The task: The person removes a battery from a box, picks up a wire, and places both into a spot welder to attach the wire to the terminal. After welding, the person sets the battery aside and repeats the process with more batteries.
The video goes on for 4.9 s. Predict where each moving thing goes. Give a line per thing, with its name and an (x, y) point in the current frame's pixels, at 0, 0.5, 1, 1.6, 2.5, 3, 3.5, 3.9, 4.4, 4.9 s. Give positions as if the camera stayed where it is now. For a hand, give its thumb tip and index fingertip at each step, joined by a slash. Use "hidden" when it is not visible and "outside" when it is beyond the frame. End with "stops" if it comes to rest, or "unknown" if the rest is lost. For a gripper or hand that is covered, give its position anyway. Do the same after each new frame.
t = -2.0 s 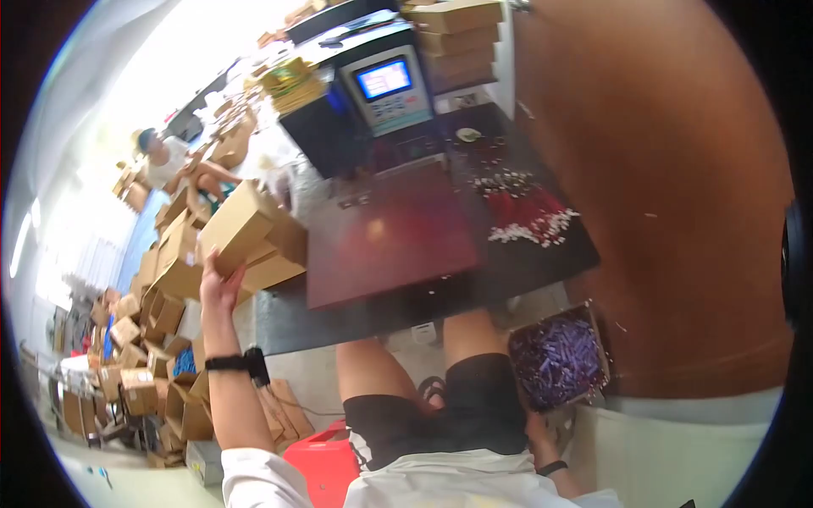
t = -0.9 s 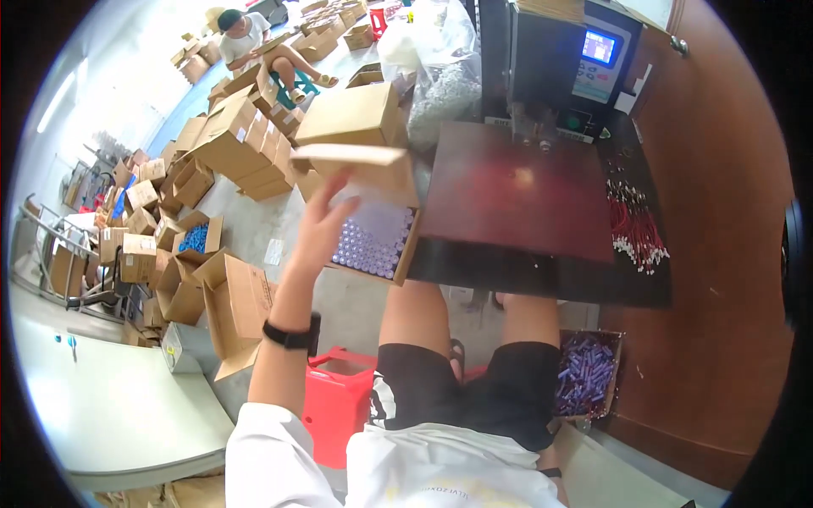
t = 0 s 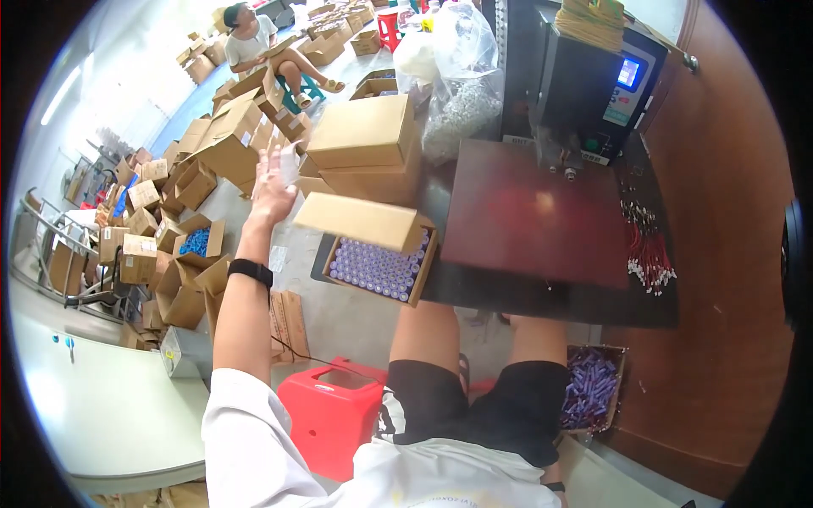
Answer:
cardboard box of purple batteries: (376, 262) (381, 255) (378, 263) (389, 289) (386, 319) (381, 282) (380, 254) (382, 250) stops
thin white liner sheet: (286, 165) (271, 186) hidden hidden hidden hidden hidden hidden hidden hidden
left hand: (294, 186)/(281, 152) (359, 196)/(356, 193) (360, 196)/(363, 202) (349, 224)/(355, 228) (324, 238)/(310, 223) (285, 279)/(328, 263) (328, 268)/(341, 268) (335, 246)/(336, 248) (376, 258)/(369, 229) (374, 257)/(363, 230)
right hand: (536, 417)/(535, 411) (547, 420)/(546, 415) (573, 386)/(572, 381) (431, 313)/(441, 300) (440, 315)/(437, 292) (437, 288)/(429, 267) (403, 246)/(418, 245) (469, 287)/(463, 294) (710, 309)/(699, 312) (644, 298)/(649, 298)

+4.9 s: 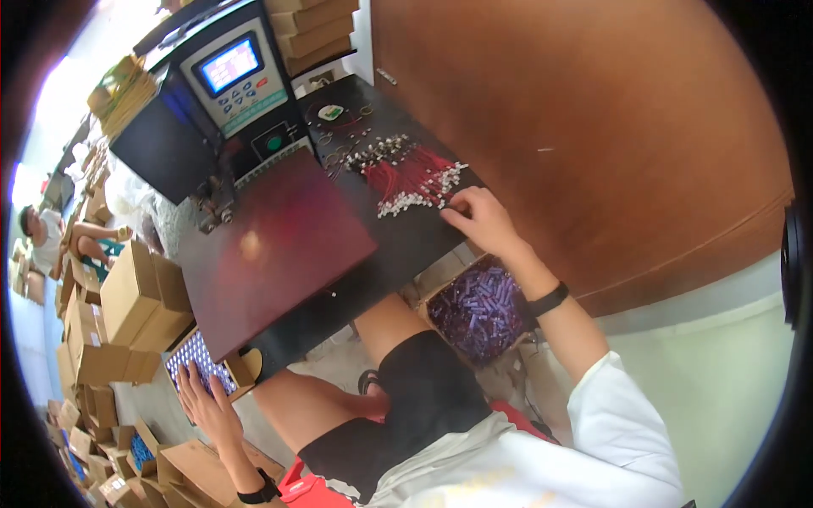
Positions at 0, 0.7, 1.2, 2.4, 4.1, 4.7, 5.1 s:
purple battery cell: hidden hidden (213, 276) (252, 223) stops
red wire with white connector: hidden (450, 173) (345, 185) (312, 191) (320, 213) (321, 225) (316, 216)
left hand: (210, 379)/(189, 365) (218, 376)/(209, 374) (220, 281)/(210, 272) (258, 235)/(247, 230) stops
right hand: (448, 214)/(456, 207) (457, 183)/(459, 182) (386, 167)/(386, 177) (335, 190)/(335, 193) (339, 207)/(342, 212) (336, 221)/(340, 222) (336, 211)/(339, 216)

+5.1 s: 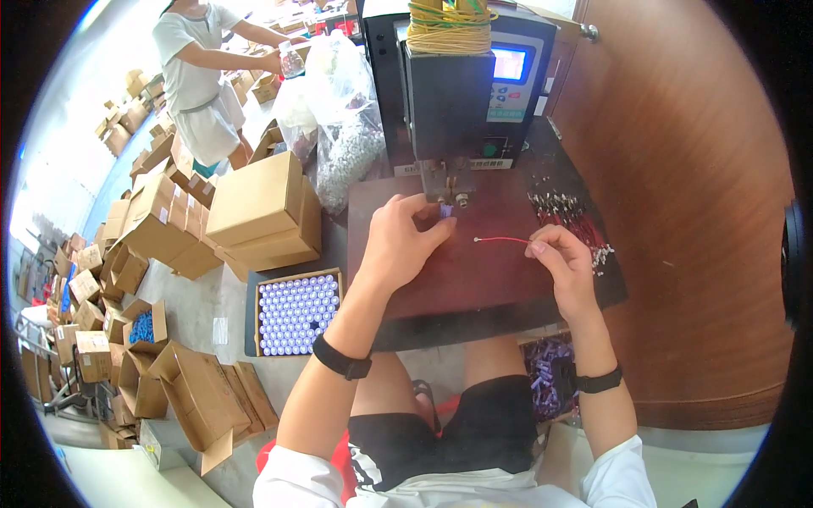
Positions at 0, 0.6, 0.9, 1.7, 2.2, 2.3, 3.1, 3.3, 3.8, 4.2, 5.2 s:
red wire with white connector: (514, 240) (484, 223) (488, 221) (487, 219) (489, 224) (487, 229) hidden hidden hidden hidden hidden
left hand: (448, 223)/(431, 217) (442, 225)/(433, 212) (450, 226)/(436, 215) (449, 226)/(437, 214) (454, 226)/(436, 221) (454, 231)/(438, 221) (447, 228)/(450, 221) (445, 233)/(448, 226) (429, 220)/(440, 215) (436, 239)/(442, 234) (435, 230)/(441, 226)
right hand: (534, 246)/(533, 251) (504, 223)/(503, 234) (508, 222)/(507, 235) (506, 214)/(506, 229) (507, 223)/(505, 234) (505, 226)/(503, 237) (618, 338)/(615, 347) (597, 357)/(593, 356) (591, 361)/(588, 369) (602, 348)/(601, 349) (578, 273)/(585, 273)

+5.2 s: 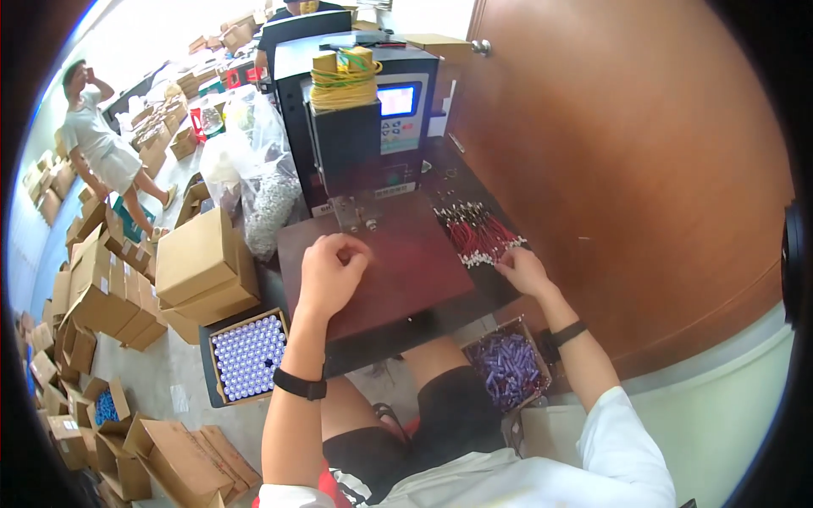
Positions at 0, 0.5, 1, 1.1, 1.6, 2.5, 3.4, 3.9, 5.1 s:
purple battery cell: hidden hidden hidden hidden hidden hidden (343, 253) (363, 240) (343, 239)
red wire with white connector: hidden (503, 233) (515, 232) (522, 226) (496, 236) (415, 236) (424, 223) (422, 222) (402, 245)
left hand: (356, 257)/(360, 252) (354, 259)/(359, 252) (359, 254)/(362, 249) (355, 255)/(357, 249) (249, 320)/(251, 310) (283, 358)/(282, 348) (347, 262)/(334, 255) (368, 250)/(356, 244) (354, 244)/(340, 241)
right hand: (498, 267)/(505, 265) (515, 246)/(517, 242) (531, 229)/(534, 231) (538, 224)/(539, 228) (516, 238)/(512, 241) (432, 239)/(432, 241) (439, 227)/(440, 229) (437, 226)/(438, 228) (425, 241)/(422, 244)

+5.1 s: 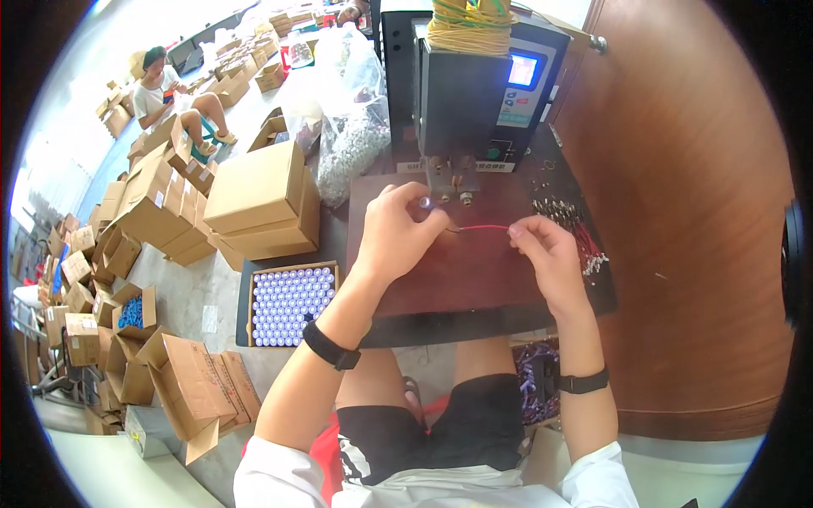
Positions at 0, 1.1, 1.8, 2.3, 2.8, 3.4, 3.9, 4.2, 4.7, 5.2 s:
purple battery cell: (426, 204) (449, 211) (567, 291) hidden hidden hidden hidden hidden hidden hidden
red wire with white connector: (489, 227) (488, 206) (594, 277) hidden hidden hidden hidden hidden hidden hidden
purple battery cell: hidden hidden hidden hidden hidden hidden (381, 259) (407, 243) (445, 211) (446, 209)
red wire with white connector: hidden hidden hidden hidden hidden (606, 238) (524, 220) (509, 213) stops
left hand: (437, 213)/(422, 205) (453, 221)/(443, 212) (458, 247)/(452, 228) (458, 245)/(451, 235) (360, 253)/(362, 246) (326, 326)/(329, 311) (368, 251)/(363, 238) (415, 250)/(405, 234) (451, 224)/(435, 212) (451, 222)/(433, 209)
right hand: (514, 231)/(510, 232) (506, 215)/(504, 216) (604, 276)/(601, 278) (605, 322)/(605, 324) (587, 274)/(590, 276) (621, 250)/(614, 249) (544, 226)/(539, 226) (524, 219)/(519, 222) stops

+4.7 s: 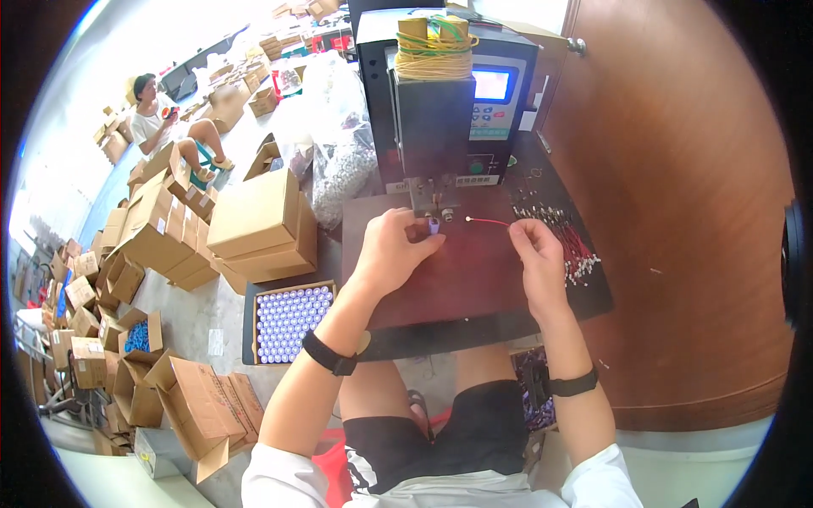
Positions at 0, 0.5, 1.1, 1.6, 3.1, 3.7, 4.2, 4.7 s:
purple battery cell: (433, 226) (434, 224) (433, 225) (428, 227) (600, 336) hidden hidden hidden
red wire with white connector: (498, 222) (498, 220) (500, 222) (471, 224) (602, 354) hidden hidden hidden
left hand: (440, 239)/(424, 228) (439, 236)/(422, 226) (436, 239)/(413, 233) (435, 236)/(424, 226) (433, 248)/(441, 232) (422, 246)/(431, 230) (317, 325)/(314, 315) (324, 333)/(313, 333)
right hand: (513, 225)/(508, 229) (513, 225)/(510, 229) (515, 225)/(511, 229) (490, 225)/(488, 232) (615, 318)/(614, 322) (586, 284)/(591, 275) (601, 296)/(595, 287) (598, 288)/(599, 291)

